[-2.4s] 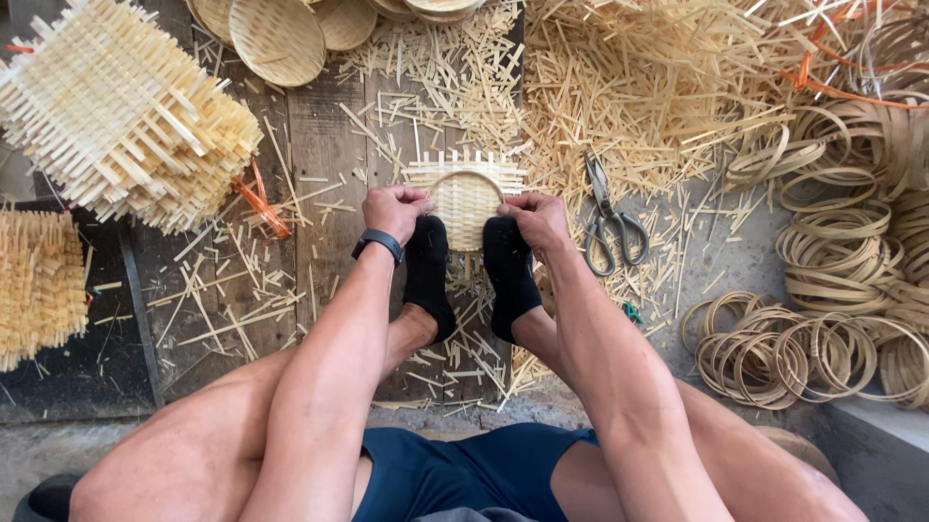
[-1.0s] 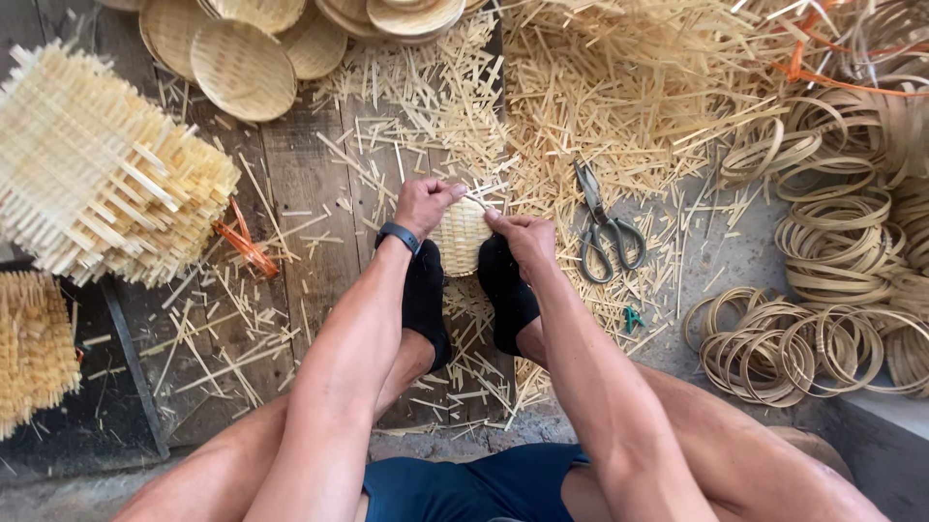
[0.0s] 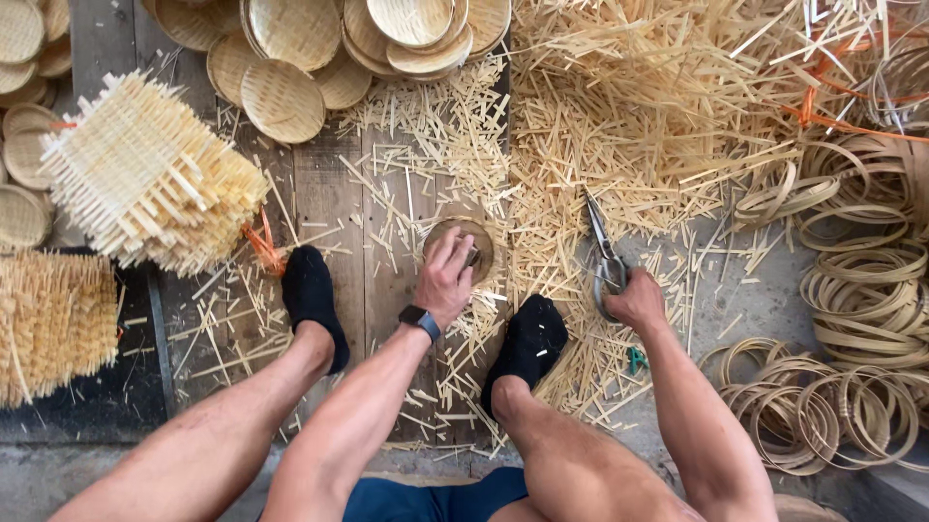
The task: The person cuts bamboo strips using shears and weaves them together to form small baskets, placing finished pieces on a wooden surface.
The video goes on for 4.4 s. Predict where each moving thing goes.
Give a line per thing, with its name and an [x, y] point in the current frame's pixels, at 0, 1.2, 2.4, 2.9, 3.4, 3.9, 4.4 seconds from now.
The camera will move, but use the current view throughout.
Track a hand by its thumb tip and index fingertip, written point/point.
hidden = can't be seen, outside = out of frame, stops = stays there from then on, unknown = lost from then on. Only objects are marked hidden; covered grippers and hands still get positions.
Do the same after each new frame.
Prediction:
metal shears: [607, 261] [588, 227] [553, 241] [543, 238] [538, 233] [549, 241] [559, 244]
small woven bamboo basket with rim: [459, 252] [463, 236] [470, 241] [471, 235] [472, 240] stops
left hand: [470, 266]/[471, 228] [487, 252]/[456, 225] [486, 259]/[476, 223] [488, 256]/[485, 224] [478, 263]/[474, 230] [469, 266]/[483, 237] [474, 265]/[487, 240]
right hand: [611, 296]/[624, 282] [576, 240]/[603, 244] [564, 258]/[594, 241] [552, 258]/[582, 231] [561, 247]/[580, 227] [571, 251]/[592, 235] [587, 251]/[602, 241]

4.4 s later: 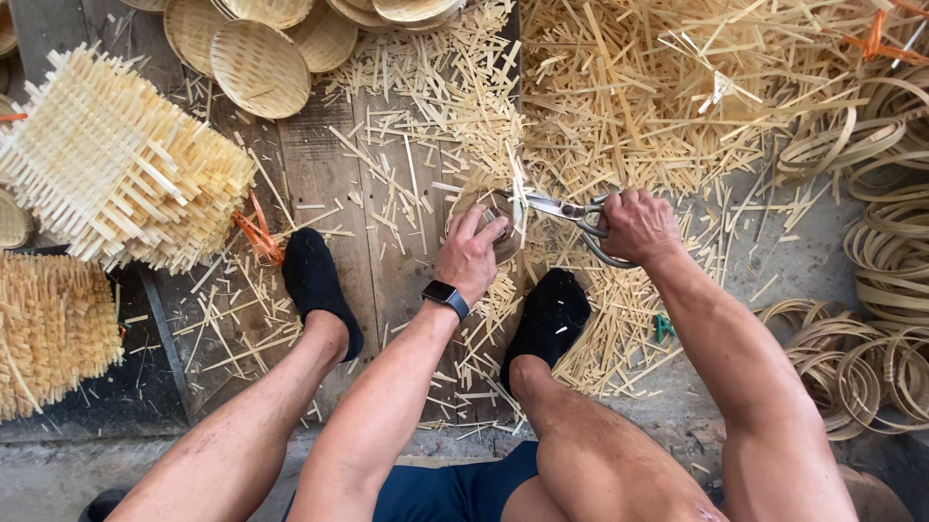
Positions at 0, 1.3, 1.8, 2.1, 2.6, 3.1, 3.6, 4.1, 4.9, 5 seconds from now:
metal shears: [575, 216] [559, 218] [559, 218] [592, 203] [636, 189] stops
small woven bamboo basket with rim: [485, 220] [488, 235] [490, 238] [487, 237] [503, 248] [503, 249] [497, 249] [495, 241] [462, 260] [438, 265]
round wooden mold with block handle: [486, 225] [488, 236] [490, 241] [487, 242] [503, 250] [503, 250] [498, 245] [499, 242] [501, 262] [502, 265]
left hand: [485, 243]/[498, 216] [492, 258]/[501, 229] [476, 251]/[510, 240] [485, 252]/[506, 237] [491, 231]/[478, 206] [488, 230]/[477, 211] [467, 249]/[466, 248] [473, 253]/[476, 246] [458, 223]/[463, 219] [436, 218]/[441, 219]
right hand: [605, 222]/[622, 211] [571, 235]/[601, 208] [572, 236]/[605, 216] [615, 218]/[636, 221] [538, 241]/[540, 236] [535, 235]/[538, 235] [526, 260]/[530, 264] [534, 245]/[536, 253] [510, 279]/[511, 264] [526, 275]/[521, 258]

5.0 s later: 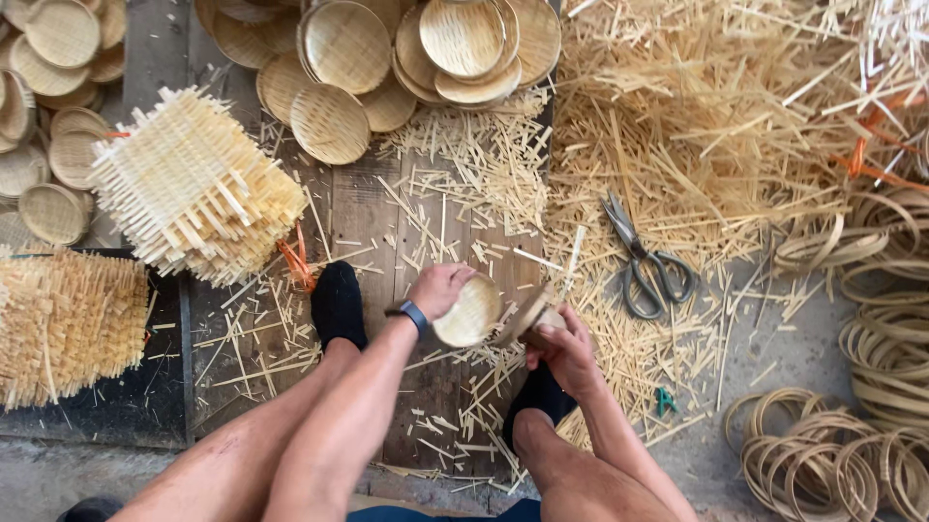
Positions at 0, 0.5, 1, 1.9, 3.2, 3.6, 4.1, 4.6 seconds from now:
round wooden mold with block handle: [525, 318] [531, 307] [508, 285] [517, 291] hidden hidden hidden hidden
square woven bamboo mat: [177, 171] [177, 171] [177, 171] [167, 159] [506, 294] [501, 287] [511, 286] [511, 286]
bunch of bamboo rings: [827, 461] [827, 461] [827, 461] [827, 461] [827, 461] [827, 461] [827, 461] outside
left hand: [468, 267]/[473, 268] [478, 203]/[476, 225] [449, 256]/[447, 250] [111, 196]/[105, 204] [472, 295]/[461, 280] [468, 286]/[457, 272] [446, 272]/[421, 247] [424, 257]/[408, 239]
right hand: [548, 328]/[544, 313] [553, 319]/[545, 297] [511, 300]/[521, 289] [638, 284]/[628, 284] [538, 298]/[546, 293] [535, 290]/[543, 281] [686, 343]/[712, 338] [766, 446]/[804, 469]

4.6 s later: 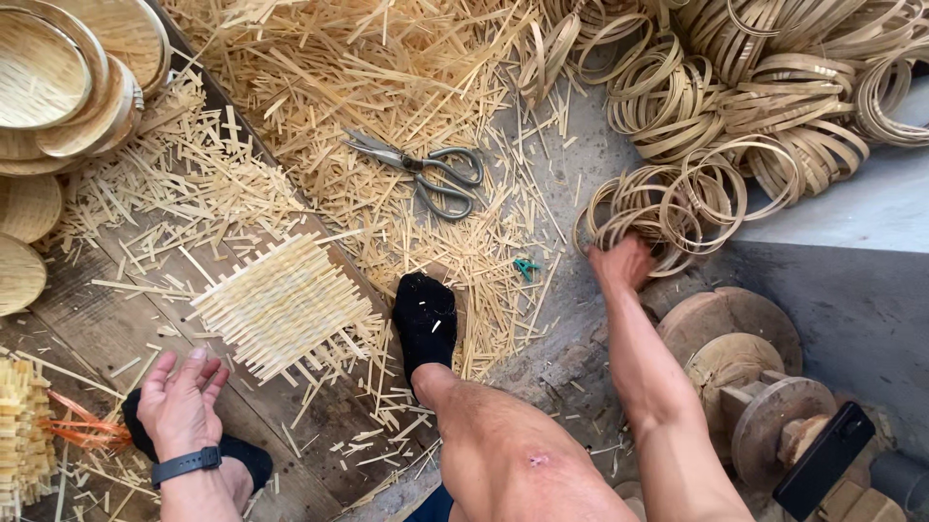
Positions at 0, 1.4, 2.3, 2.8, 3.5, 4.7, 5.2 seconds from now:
thin bamboo ring: hidden [537, 144] [441, 256] [442, 333] [227, 325] [221, 351] [258, 312]
bunch of bamboo rings: [682, 206] [527, 130] [484, 145] stops
left hand: [198, 357]/[173, 353] [124, 365]/[88, 375] [391, 229]/[414, 241] [384, 214]/[417, 283] [116, 341]/[164, 330] [128, 340]/[171, 346] [215, 330]/[216, 332]
right hand: [590, 247]/[621, 241] [517, 203]/[526, 195] [486, 252]/[483, 239] [423, 294]/[401, 286] [237, 253]/[242, 284] [232, 293]/[238, 309] [282, 275]/[287, 263]

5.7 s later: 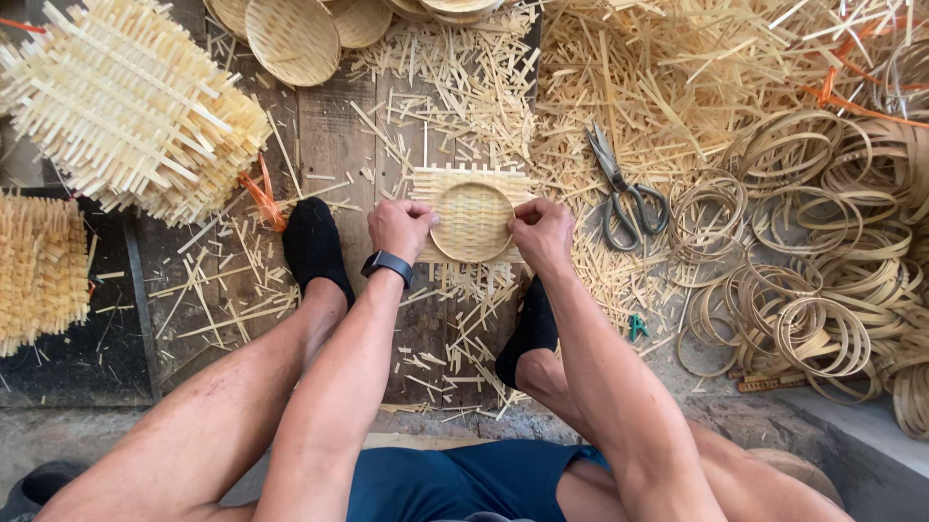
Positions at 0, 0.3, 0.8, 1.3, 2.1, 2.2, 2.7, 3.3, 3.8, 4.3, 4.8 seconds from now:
metal shears: [623, 193] [623, 193] [623, 193] [623, 193] [623, 193] [623, 193] [623, 193] [623, 193] [635, 219] [616, 250] [542, 267]
left hand: [433, 215]/[426, 210] [431, 212]/[425, 207] [430, 213]/[423, 208] [431, 204]/[423, 206] [478, 181]/[483, 182] [478, 180]/[479, 184] [477, 181]/[473, 188] [470, 206]/[466, 181] [485, 263]/[504, 247] [490, 241]/[491, 201] [493, 241]/[484, 208]
right hand: [510, 219]/[515, 211] [511, 218]/[513, 210] [510, 218]/[512, 213] [504, 216]/[506, 215] [472, 258]/[467, 267] [470, 258]/[469, 266] [507, 200]/[513, 213] [652, 199]/[658, 193] [631, 268]/[642, 259] [615, 291]/[616, 275] [532, 278]/[537, 293]

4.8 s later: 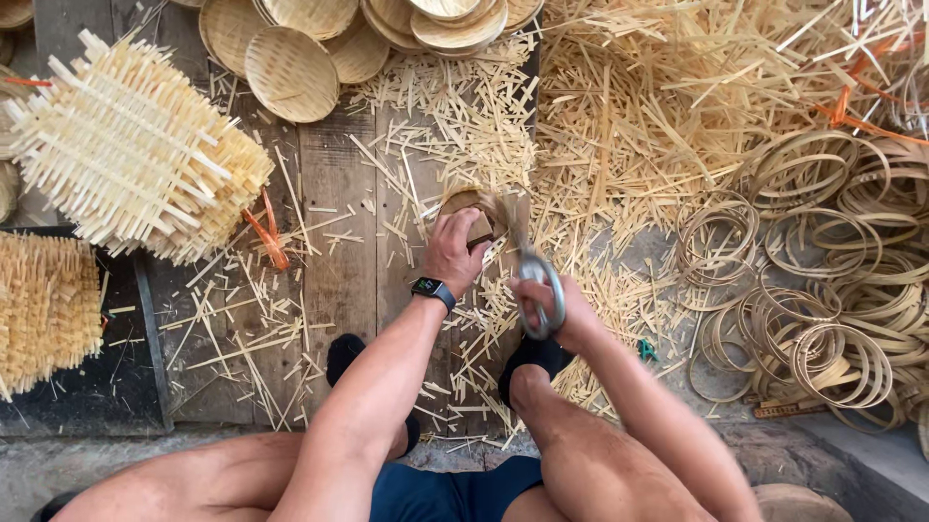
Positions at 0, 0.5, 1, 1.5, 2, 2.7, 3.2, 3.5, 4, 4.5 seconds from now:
metal shears: [531, 271] [569, 260] [583, 261] [570, 272] [543, 251] [556, 243] [562, 239] [552, 234] [554, 237] [575, 240]
square woven bamboo mat: [473, 216] [480, 222] [481, 223] [480, 223] [476, 221] [483, 223] [484, 225] [485, 228] stops
thin bamboo ring: [473, 218] [480, 223] [481, 225] [480, 224] [476, 222] [483, 226] [484, 225] [485, 229] stops
left hand: [487, 244]/[476, 213] [489, 255]/[489, 223] [485, 252]/[488, 222] [487, 249]/[484, 218] [496, 243]/[475, 217] [489, 253]/[490, 223] [482, 255]/[500, 217] [484, 255]/[499, 216] [473, 260]/[488, 224] [483, 253]/[487, 219]
right hand: [521, 282]/[527, 297] [544, 280]/[557, 294] [557, 273]/[569, 297] [544, 285]/[560, 313] [562, 274]/[582, 261] [585, 253]/[600, 251] [584, 252]/[604, 245] [574, 244]/[595, 237] [584, 245]/[601, 237] [580, 259]/[616, 237]

